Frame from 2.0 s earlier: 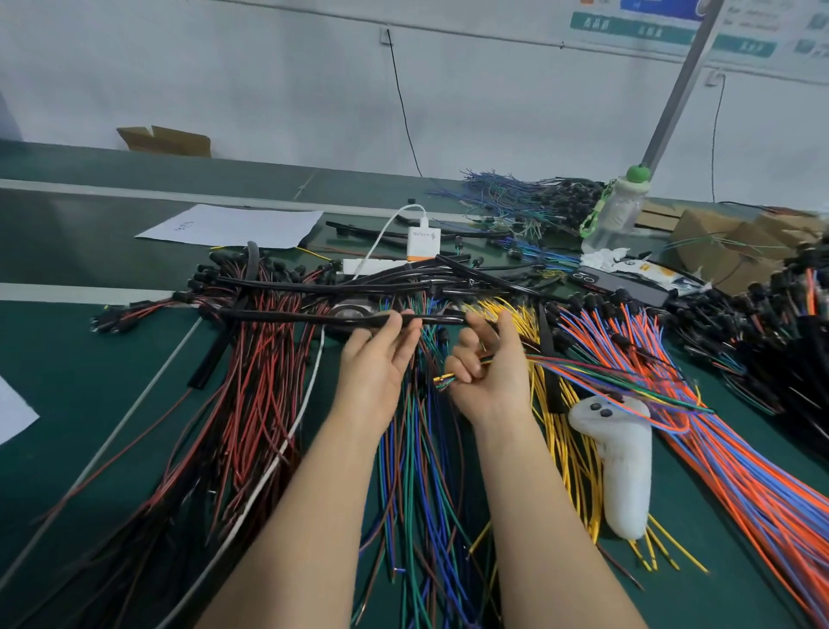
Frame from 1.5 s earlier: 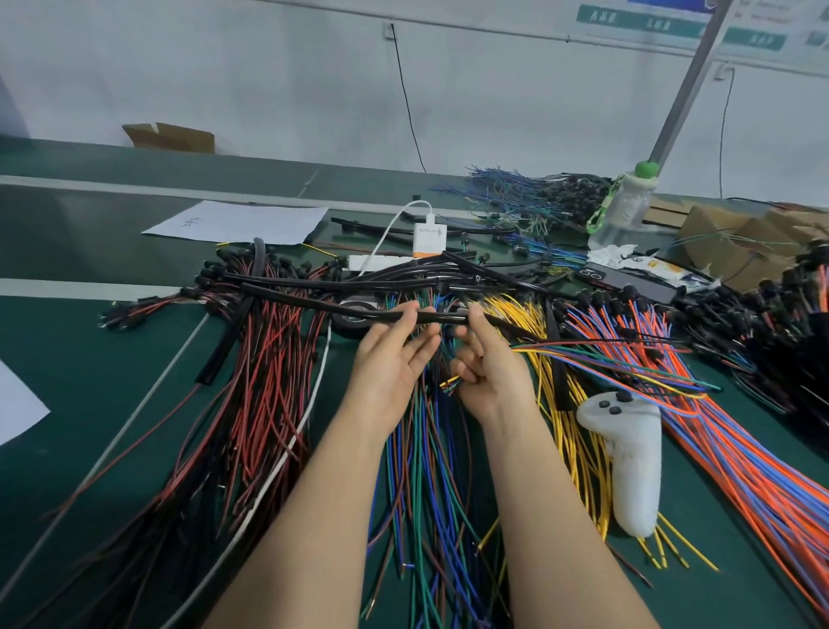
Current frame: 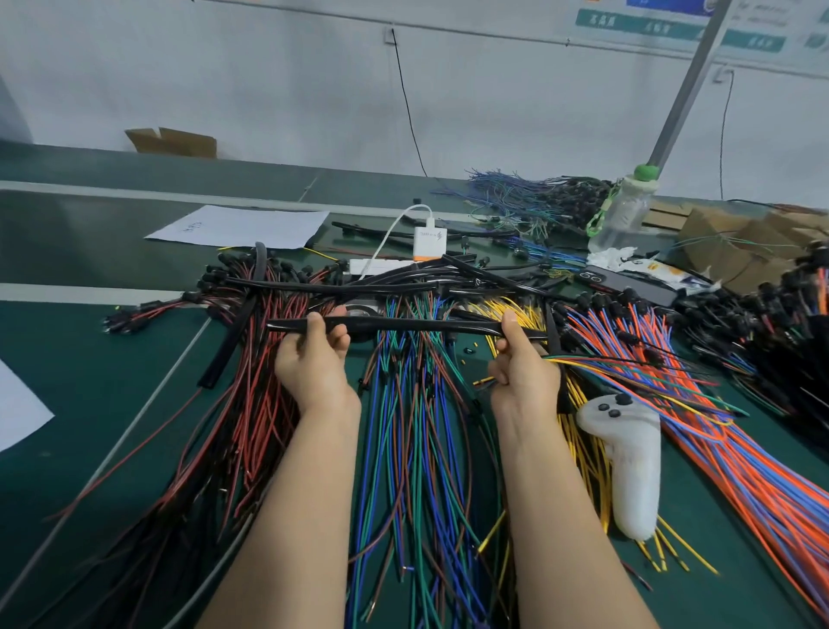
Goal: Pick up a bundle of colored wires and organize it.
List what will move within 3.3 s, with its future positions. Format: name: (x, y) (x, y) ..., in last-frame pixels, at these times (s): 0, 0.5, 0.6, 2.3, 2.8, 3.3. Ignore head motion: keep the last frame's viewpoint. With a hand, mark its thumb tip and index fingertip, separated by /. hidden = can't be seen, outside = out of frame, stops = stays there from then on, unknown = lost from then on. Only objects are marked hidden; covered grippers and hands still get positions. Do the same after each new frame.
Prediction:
black cable sleeve: (402, 324) (390, 328) (386, 322) (333, 357) stops
multicolored wire bundle: (606, 371) (604, 370) (603, 368) hidden (609, 392) (609, 394)
left hand: (314, 315)/(321, 322) (274, 328)/(298, 322) (293, 305)/(314, 306) (467, 344)/(472, 337) (464, 339)/(477, 336) (461, 336)/(471, 337)
right hand: (503, 313)/(519, 337) (526, 311)/(513, 335) (517, 310)/(509, 336) unknown

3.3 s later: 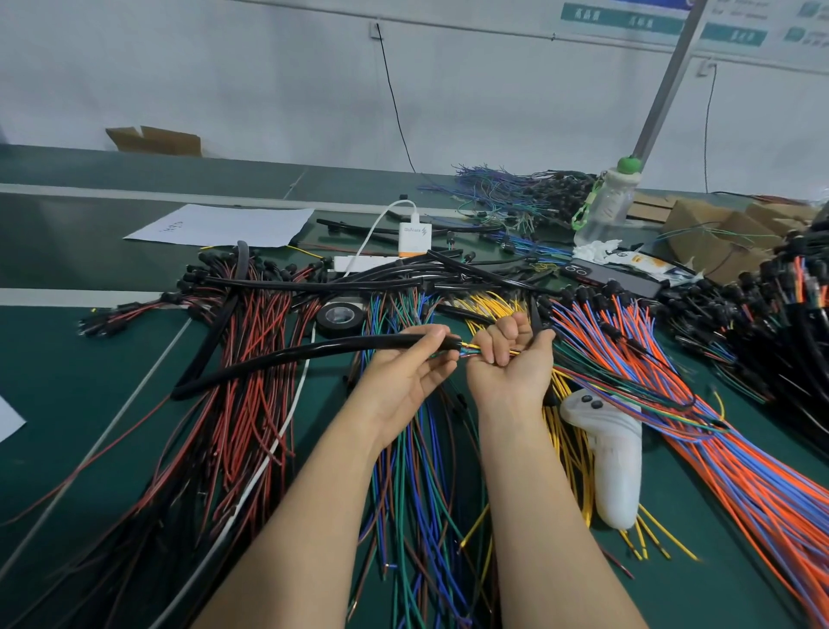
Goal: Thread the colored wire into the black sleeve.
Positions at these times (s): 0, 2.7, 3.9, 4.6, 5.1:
black cable sleeve: (312, 350) (308, 359) (241, 368) (269, 369) (262, 373)
multicolored wire bundle: (591, 385) (567, 380) (458, 325) (432, 325) (436, 323)
left hand: (443, 331)/(453, 332) (444, 333)/(453, 332) (382, 311)/(385, 309) (408, 316)/(416, 317) (402, 315)/(406, 314)
right hand: (541, 325)/(517, 318) (536, 328)/(498, 315) (532, 308)/(504, 328) (457, 302)/(444, 314) (461, 305)/(450, 311)

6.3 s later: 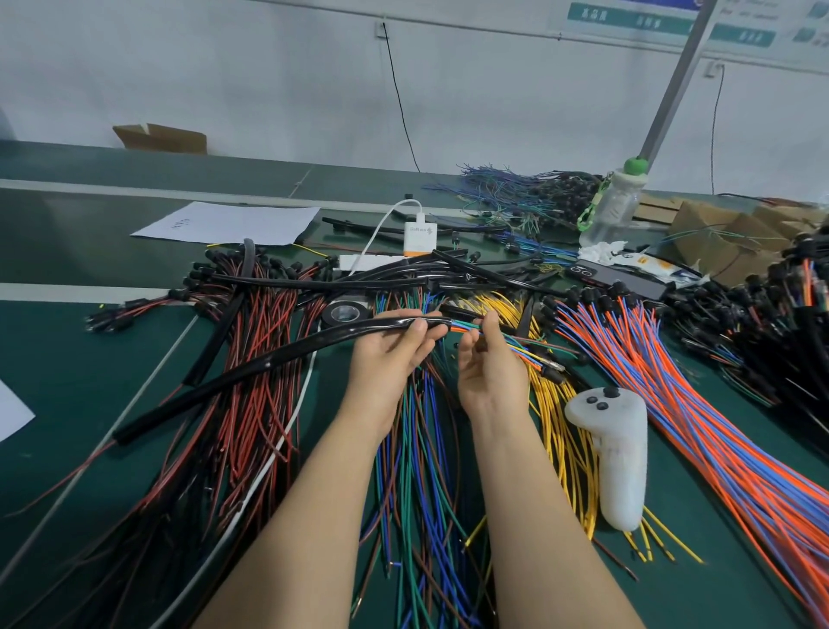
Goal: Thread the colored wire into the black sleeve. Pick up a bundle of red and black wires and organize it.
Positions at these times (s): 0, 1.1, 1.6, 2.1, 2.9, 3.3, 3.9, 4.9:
black cable sleeve: (268, 362) (278, 359) (278, 356) (282, 369) (192, 360) (826, 144) outside hidden
multicolored wire bundle: (447, 323) (445, 327) (454, 329) (456, 332) (449, 205) (676, 382) outside hidden
left hand: (420, 321)/(425, 313) (416, 320)/(424, 322) (421, 319)/(431, 323) (423, 300)/(416, 340) (429, 177)/(405, 207) outside outside (242, 311)/(247, 325)
right hand: (486, 310)/(474, 322) (457, 308)/(452, 316) (495, 315)/(467, 312) (491, 323)/(477, 328) (521, 258)/(463, 266) outside outside (267, 351)/(291, 343)

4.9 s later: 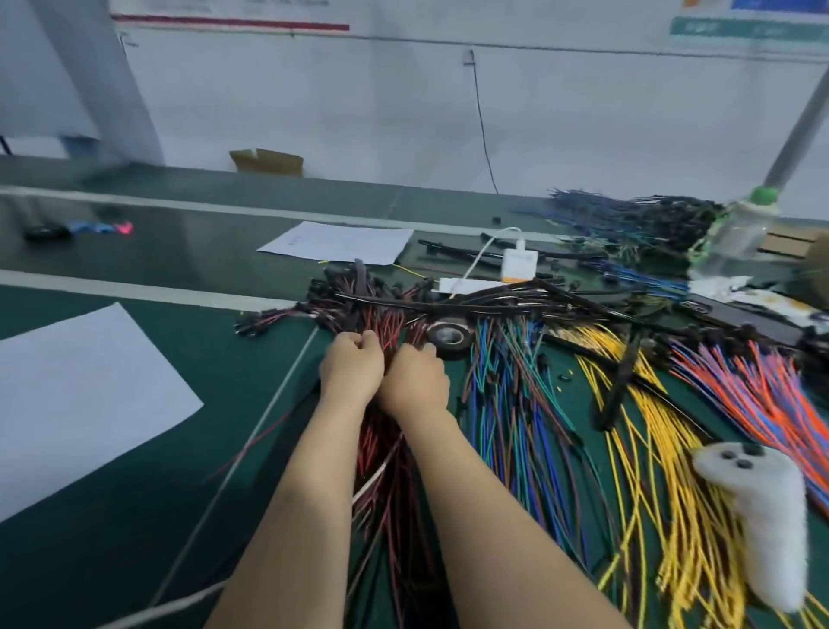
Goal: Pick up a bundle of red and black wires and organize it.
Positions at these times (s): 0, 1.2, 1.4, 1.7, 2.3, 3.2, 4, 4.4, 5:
multicolored wire bundle with black connectors: (378, 357) (518, 352) (590, 346) (699, 342) (509, 408) (512, 420) (518, 423) stops
left hand: (367, 329)/(366, 341) (531, 300)/(549, 305) (593, 248)/(624, 256) (724, 205)/(696, 180) (533, 365)/(536, 380) (532, 377)/(528, 387) (540, 376)/(538, 384) stops
right hand: (383, 367)/(401, 360) (553, 333)/(550, 357) (582, 347)/(584, 361) (533, 396)/(537, 398) (529, 364)/(526, 364) (542, 364)/(539, 366) (542, 356)/(531, 370) (542, 362)/(535, 368) (546, 358)/(548, 370)

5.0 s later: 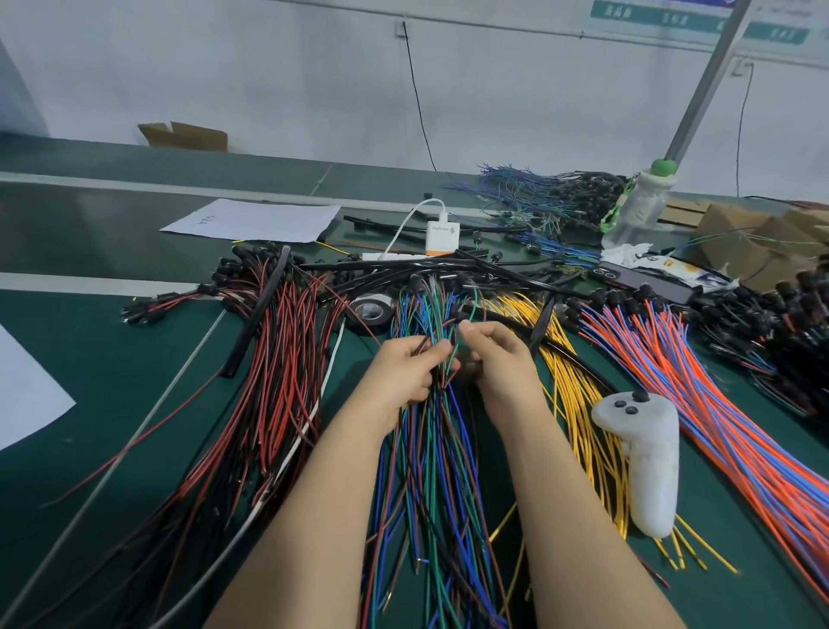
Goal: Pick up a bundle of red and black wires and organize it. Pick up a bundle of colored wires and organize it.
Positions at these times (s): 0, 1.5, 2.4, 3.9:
multicolored wire bundle with black connectors: (433, 392) (434, 396) (435, 397) (427, 416)
right hand: (457, 326)/(459, 337) (467, 328)/(462, 349) (450, 324)/(444, 339) (498, 362)/(518, 338)

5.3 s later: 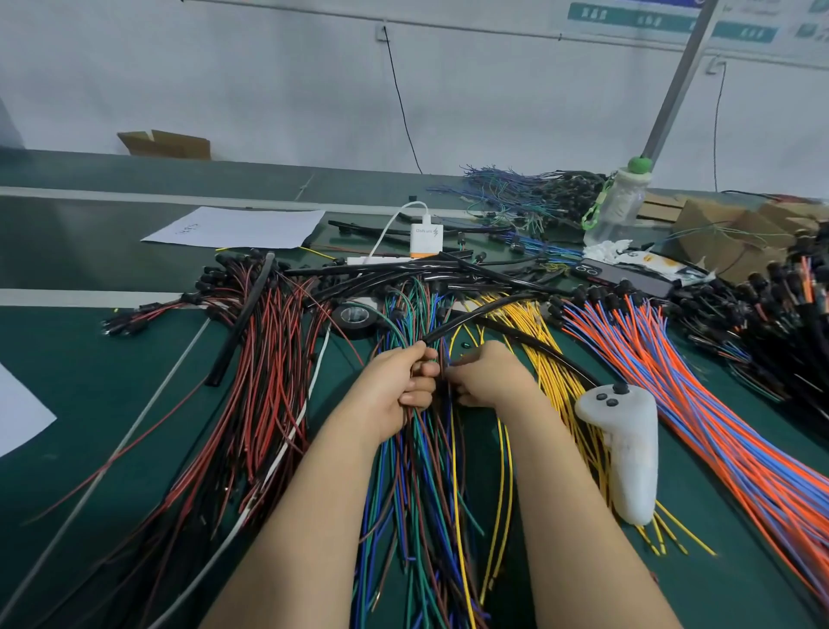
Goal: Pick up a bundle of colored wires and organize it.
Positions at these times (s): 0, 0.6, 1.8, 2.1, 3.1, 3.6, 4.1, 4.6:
multicolored wire bundle with black connectors: (422, 418) (430, 415) (430, 376) (454, 322) (603, 399) (607, 399) (600, 361) (547, 272)
left hand: (424, 344)/(433, 355) (433, 340)/(440, 350) (427, 281)/(451, 289) (429, 187)/(437, 188) (603, 296)/(629, 305) (604, 316)/(631, 327) (591, 245)/(613, 255) (563, 81)/(586, 122)
right hand: (447, 372)/(450, 374) (443, 332)/(444, 351) (434, 295)/(424, 288) (596, 297)/(584, 291) (697, 321)/(690, 326) (653, 318)/(652, 322) (717, 341)/(711, 338) (689, 287)/(717, 291)

